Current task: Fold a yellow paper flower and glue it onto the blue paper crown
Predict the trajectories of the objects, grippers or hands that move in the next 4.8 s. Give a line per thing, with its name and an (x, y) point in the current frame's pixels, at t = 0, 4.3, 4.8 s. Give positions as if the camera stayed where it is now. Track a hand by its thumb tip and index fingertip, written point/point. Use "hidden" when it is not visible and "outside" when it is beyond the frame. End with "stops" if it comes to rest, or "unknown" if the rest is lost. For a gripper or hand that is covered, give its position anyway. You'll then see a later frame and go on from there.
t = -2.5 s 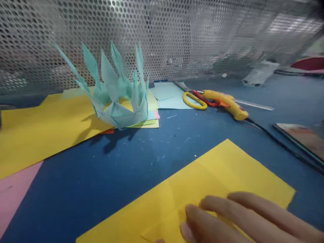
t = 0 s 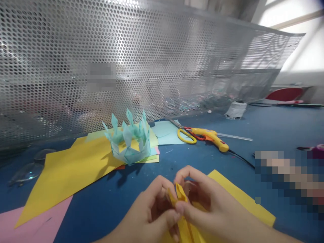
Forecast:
folded yellow paper flower piece: (182, 213) (184, 198) (182, 200)
right hand: (173, 206)/(178, 194) (183, 207)/(187, 210) (190, 205)/(182, 217)

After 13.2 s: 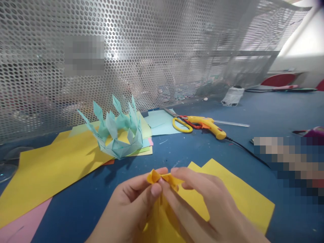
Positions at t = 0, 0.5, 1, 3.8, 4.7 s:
folded yellow paper flower piece: (162, 196) (159, 198) (167, 213) (166, 227) (168, 236)
left hand: (170, 181)/(171, 175) (173, 184)/(171, 180) (184, 206)/(166, 201) (166, 221)/(179, 228) (164, 242)/(167, 235)

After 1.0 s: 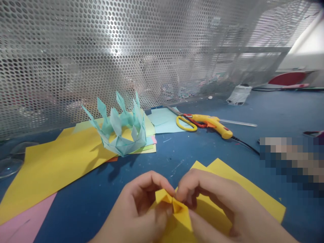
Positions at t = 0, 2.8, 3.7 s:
folded yellow paper flower piece: (173, 213) (172, 227) (176, 236)
left hand: (191, 206)/(172, 200) (172, 220)/(187, 228) (171, 242)/(174, 235)
right hand: (185, 204)/(180, 211) (171, 224)/(182, 233) (173, 227)/(185, 238)

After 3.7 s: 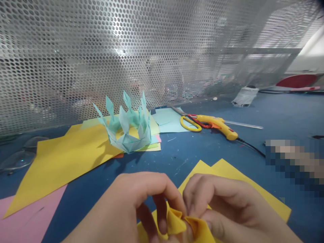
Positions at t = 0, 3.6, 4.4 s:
folded yellow paper flower piece: (183, 226) (184, 194) (187, 207)
left hand: (178, 232)/(181, 226) (183, 195)/(182, 212) (184, 208)/(183, 230)
right hand: (182, 216)/(192, 227) (182, 192)/(184, 194) (184, 205)/(179, 196)

